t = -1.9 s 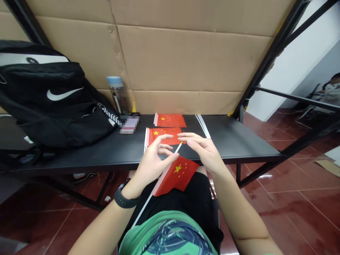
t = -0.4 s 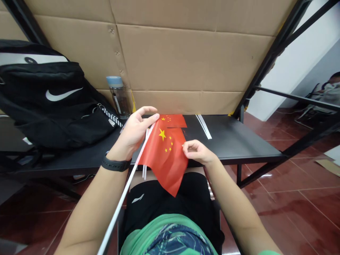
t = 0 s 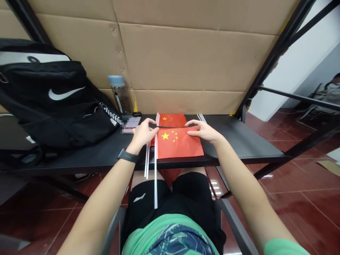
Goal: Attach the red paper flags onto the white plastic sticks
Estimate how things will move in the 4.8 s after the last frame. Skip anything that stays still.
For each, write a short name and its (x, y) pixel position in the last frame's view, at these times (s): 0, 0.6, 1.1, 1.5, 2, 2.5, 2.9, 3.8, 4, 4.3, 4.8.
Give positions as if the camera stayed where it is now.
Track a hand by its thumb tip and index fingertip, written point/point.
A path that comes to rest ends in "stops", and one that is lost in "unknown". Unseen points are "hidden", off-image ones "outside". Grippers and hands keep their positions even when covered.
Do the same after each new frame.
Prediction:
red paper flag on white stick: (178, 143) (174, 142) (176, 139) (172, 137) (172, 138) (172, 137) (172, 137) stops
white plastic stick: hidden hidden hidden hidden hidden hidden hidden (202, 127) (201, 129) (196, 127) (201, 118)
left hand: (158, 129)/(156, 126) (152, 142)/(152, 136) (152, 143)/(153, 139) (151, 143)/(153, 138) (151, 143)/(153, 139) (151, 143)/(154, 138) (153, 144)/(155, 138) (153, 144)/(155, 139) (154, 145)/(155, 140) (154, 128)/(154, 124) (168, 118)/(161, 115)
right hand: (187, 134)/(185, 128) (178, 133)/(178, 130) (158, 152)/(157, 144) (152, 146)/(152, 140) (152, 147)/(151, 144) (152, 146)/(151, 141) (153, 147)/(152, 142) (202, 125)/(203, 125) (197, 126)/(200, 125) (193, 121)/(196, 120) (200, 114)/(199, 116)

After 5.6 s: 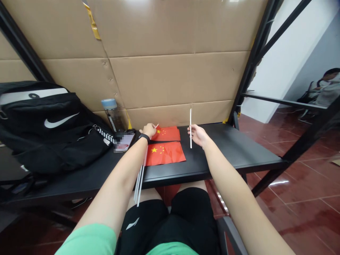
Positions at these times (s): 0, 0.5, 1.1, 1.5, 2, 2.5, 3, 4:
red paper flag: (166, 133) (164, 133) (171, 154) (169, 153) (170, 156) stops
white plastic stick: (191, 128) (196, 123) (190, 125) (191, 125) (189, 125) (189, 125) (189, 126) (189, 128)
left hand: (160, 129)/(157, 129) (160, 122)/(158, 119) (164, 140)/(163, 139) (164, 141)/(164, 140) (164, 142)/(163, 140) (164, 143)/(164, 141) (165, 144)/(165, 142) (165, 143)/(165, 143)
right hand: (190, 126)/(191, 127) (193, 121)/(195, 120) (189, 126)/(194, 124) (189, 125)/(194, 124) (188, 126)/(193, 125) (188, 126)/(193, 125) (188, 127)/(192, 125) (185, 129)/(188, 129)

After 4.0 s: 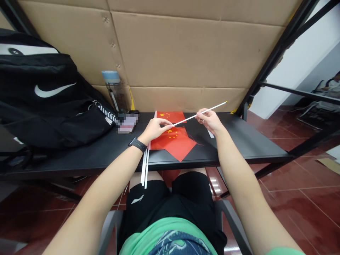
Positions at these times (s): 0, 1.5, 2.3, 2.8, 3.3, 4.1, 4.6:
red paper flag: (176, 142) (177, 142) (180, 142) (182, 142) (182, 141) (180, 136) (180, 136)
white plastic stick: (200, 113) (198, 113) (196, 115) (196, 114) (194, 116) (190, 114) (177, 119)
left hand: (174, 126)/(173, 127) (170, 123)/(170, 124) (169, 125)/(169, 125) (170, 126)/(169, 126) (170, 124)/(169, 124) stops
right hand: (197, 114)/(199, 114) (196, 114)/(197, 114) (194, 116)/(195, 116) (194, 115)/(194, 116) (191, 117)/(191, 118) (208, 104)/(203, 105) (200, 107)/(197, 107)

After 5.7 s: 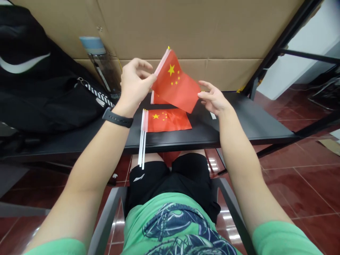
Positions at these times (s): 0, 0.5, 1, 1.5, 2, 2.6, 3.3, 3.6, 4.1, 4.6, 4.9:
red paper flag: (175, 85) (173, 116) (172, 118) (170, 119) stops
white plastic stick: hidden (151, 138) (148, 140) (147, 139) (143, 141) (145, 141) (145, 139) (145, 136) stops
right hand: (196, 95)/(198, 82) (191, 107)/(190, 95) (187, 113)/(185, 104) (186, 113)/(185, 104) (181, 108)/(179, 100) (181, 107)/(178, 107) (188, 104)/(185, 103) (182, 111)/(179, 110) (185, 109)/(180, 108) (186, 108)/(183, 107) (193, 102)/(192, 100)

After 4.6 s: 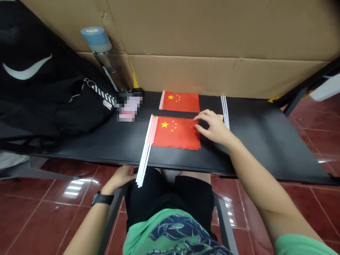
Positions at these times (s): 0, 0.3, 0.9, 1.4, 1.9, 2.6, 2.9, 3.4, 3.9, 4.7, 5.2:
red paper flag: (180, 101) (180, 101) (180, 101) (180, 101) (180, 101) (180, 101) (180, 101) (179, 102) (181, 101) (187, 94) (188, 92)
right hand: (197, 126)/(194, 123) (207, 117)/(207, 113) (190, 117)/(189, 111) (195, 117)/(195, 111) (193, 118)/(191, 112) (190, 121)/(191, 111) (189, 118)/(190, 110) (189, 119)/(190, 109) (192, 115)/(190, 103) (198, 111)/(195, 93) (195, 117)/(200, 90)

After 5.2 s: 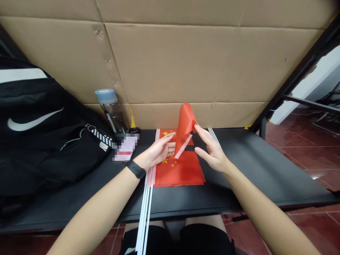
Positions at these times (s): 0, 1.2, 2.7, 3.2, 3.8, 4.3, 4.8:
red paper flag: (185, 127) (194, 124) (176, 150) (177, 150) (178, 152) (179, 153) (180, 154)
white plastic stick: hidden hidden (218, 147) (213, 147) (210, 137) (209, 133) (211, 131)
right hand: (196, 148)/(195, 126) (204, 143)/(208, 120) (216, 141)/(216, 141) (211, 143)/(213, 144) (207, 135)/(207, 137) (208, 133)/(209, 133) (209, 131)/(211, 132)

